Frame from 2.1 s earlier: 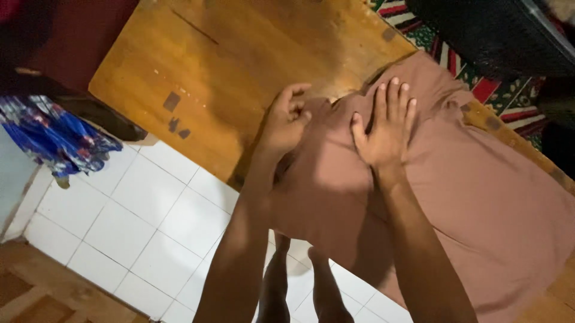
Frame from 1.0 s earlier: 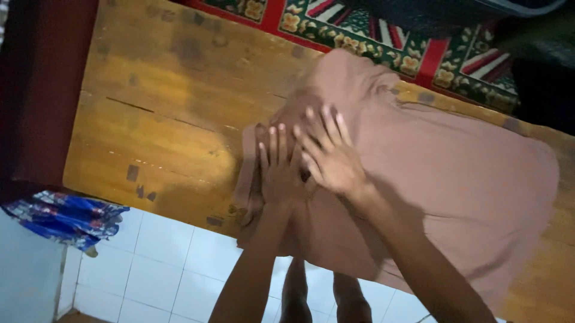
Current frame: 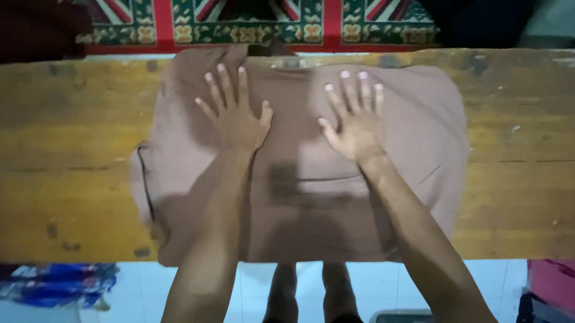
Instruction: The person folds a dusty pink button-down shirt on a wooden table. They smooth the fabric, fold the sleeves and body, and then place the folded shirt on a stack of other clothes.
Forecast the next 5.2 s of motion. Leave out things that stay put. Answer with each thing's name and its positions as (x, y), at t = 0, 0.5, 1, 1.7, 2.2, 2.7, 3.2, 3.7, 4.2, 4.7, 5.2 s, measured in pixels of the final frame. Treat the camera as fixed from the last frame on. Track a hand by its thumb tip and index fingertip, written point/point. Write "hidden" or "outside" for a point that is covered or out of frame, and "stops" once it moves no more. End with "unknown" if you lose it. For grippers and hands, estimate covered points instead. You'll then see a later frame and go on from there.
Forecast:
dusty pink button-down shirt: (307, 166) (307, 166) (307, 166) (307, 166) (306, 167) (297, 191) (306, 190) (304, 182) (308, 202) (313, 174) (313, 141)
left hand: (267, 105)/(243, 69) (254, 121)/(230, 94) (272, 203)/(258, 177) (183, 272)/(140, 273) (216, 279)/(212, 265) (206, 322)/(208, 313) outside/(151, 318) outside outside (132, 256)/(108, 225) (160, 144)/(126, 122)
right hand: (321, 123)/(328, 87) (376, 123)/(380, 91) (331, 209)/(341, 182) (436, 252)/(466, 260) (411, 265)/(413, 254) (389, 300)/(401, 273) (420, 275)/(430, 285) (380, 268)/(368, 257) (399, 298)/(405, 292) (435, 205)/(450, 213) (421, 142)/(435, 139)

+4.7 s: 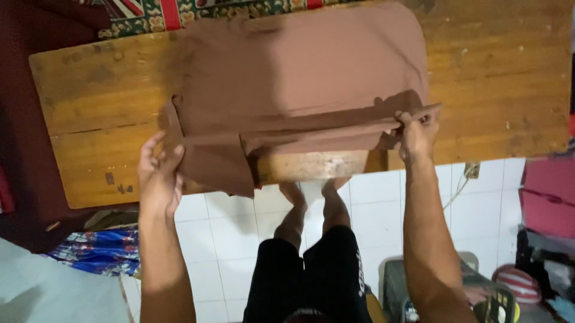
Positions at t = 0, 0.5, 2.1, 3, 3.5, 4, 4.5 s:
dusty pink button-down shirt: (301, 94) (299, 77) (292, 86) (301, 87) (281, 86) (283, 83) (294, 84)
left hand: (180, 147)/(160, 132) (186, 82)/(159, 69) (234, 139)/(211, 121) (230, 153)/(208, 153) (243, 148)/(249, 147) (206, 129)/(212, 126) (211, 142)/(213, 142)
right hand: (398, 112)/(411, 115) (382, 64)/(394, 61) (277, 138)/(266, 116) (266, 175)/(270, 157) (295, 155)/(302, 147) (381, 97)/(389, 74) (386, 102)/(389, 83)

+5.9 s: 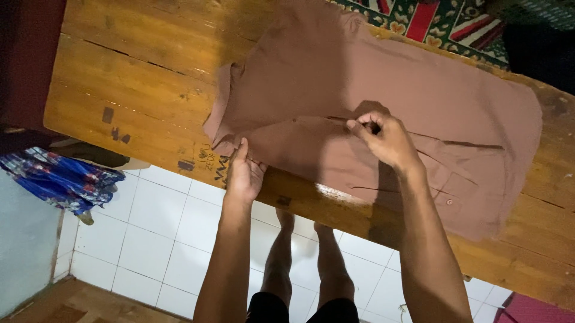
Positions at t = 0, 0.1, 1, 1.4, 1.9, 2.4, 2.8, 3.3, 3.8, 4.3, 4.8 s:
dusty pink button-down shirt: (373, 126) (372, 125) (371, 122) (369, 120) (368, 121) (377, 121) (376, 144) (372, 144) (371, 147) (360, 143) (352, 139)
left hand: (244, 135)/(254, 133) (243, 135)/(252, 131) (242, 134)/(252, 129) (228, 130)/(249, 130) (302, 139)/(302, 113) (302, 142)/(298, 112) (295, 163)/(291, 133) (306, 166)/(308, 137) (255, 176)/(239, 153) (215, 166)/(197, 160) (201, 163)/(190, 157)
right hand: (350, 127)/(353, 120) (346, 123)/(347, 121) (322, 103)/(326, 87) (321, 100)/(328, 85) (310, 155)/(312, 129) (437, 191)/(455, 164) (437, 216)/(461, 192) (399, 200)/(414, 177) (429, 211)/(454, 189) stops

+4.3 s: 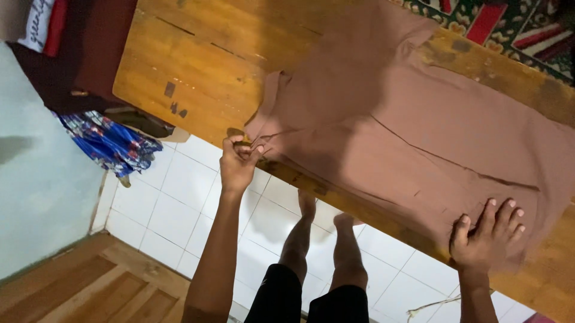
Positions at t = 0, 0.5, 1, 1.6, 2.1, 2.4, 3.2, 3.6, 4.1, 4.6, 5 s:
dusty pink button-down shirt: (404, 144) (399, 139) (401, 138) (396, 146) (421, 139) (424, 159) (402, 169) (410, 172) (410, 177) (414, 179) (403, 172)
left hand: (261, 148)/(244, 140) (250, 144)/(239, 137) (331, 162)/(310, 132) (346, 44)/(337, 9) (348, 35)/(341, 29) (332, 80)/(328, 79) (365, 59)/(356, 46) (336, 177)/(329, 158) (331, 192)/(323, 152) (282, 209)/(284, 218) (319, 208)/(311, 188)
right hand: (465, 218)/(494, 200) (467, 216)/(495, 199) (459, 217)/(489, 200) (521, 134)/(535, 115) (571, 150)/outside (571, 210)/(560, 196) (485, 223)/(485, 224) (486, 227)/(490, 224) (486, 226)/(488, 223) (482, 232)/(486, 225) (474, 235)/(480, 226)

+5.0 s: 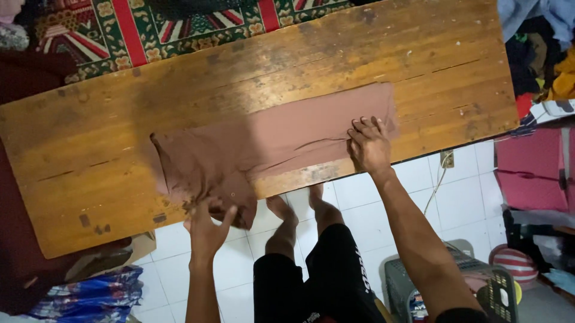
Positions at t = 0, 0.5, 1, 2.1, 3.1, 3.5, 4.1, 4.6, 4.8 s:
dusty pink button-down shirt: (279, 139) (271, 140) (275, 136) (260, 134) (270, 135) stops
left hand: (231, 208)/(218, 200) (216, 141)/(194, 126) (162, 147)/(158, 125) (149, 134)/(145, 131) (210, 137)/(171, 125) (226, 138)/(205, 116) (228, 137)/(201, 115) (249, 169)/(232, 155) (249, 189)/(235, 176)
right hand: (350, 139)/(348, 131) (288, 133)/(283, 113) (326, 111)/(334, 86) (321, 111)/(328, 85) (319, 110)/(329, 87) (239, 153)/(227, 135) (371, 102)/(376, 81) (330, 137)/(332, 121) (284, 168)/(281, 159)

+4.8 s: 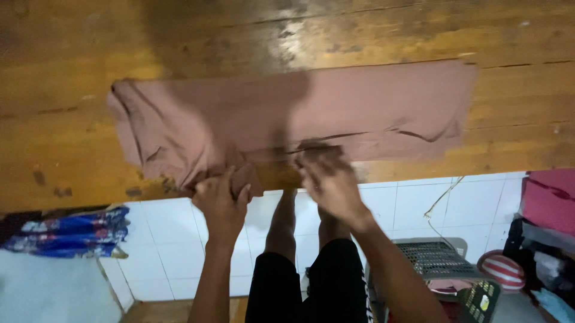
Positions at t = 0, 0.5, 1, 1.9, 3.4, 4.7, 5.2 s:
dusty pink button-down shirt: (292, 117) (287, 128) (238, 183) (244, 250) (270, 170) (295, 122) (288, 119)
left hand: (251, 186)/(234, 169) (220, 240)/(216, 217) (202, 319)/(193, 308) (68, 276)/(48, 260) (160, 211)/(131, 163) (173, 93)/(167, 95) (173, 87)/(160, 82)
right hand: (301, 172)/(299, 157) (259, 249)/(254, 249) outside (133, 319)/(58, 306) (332, 182)/(349, 171) (235, 167)/(236, 158) (239, 162)/(238, 154)

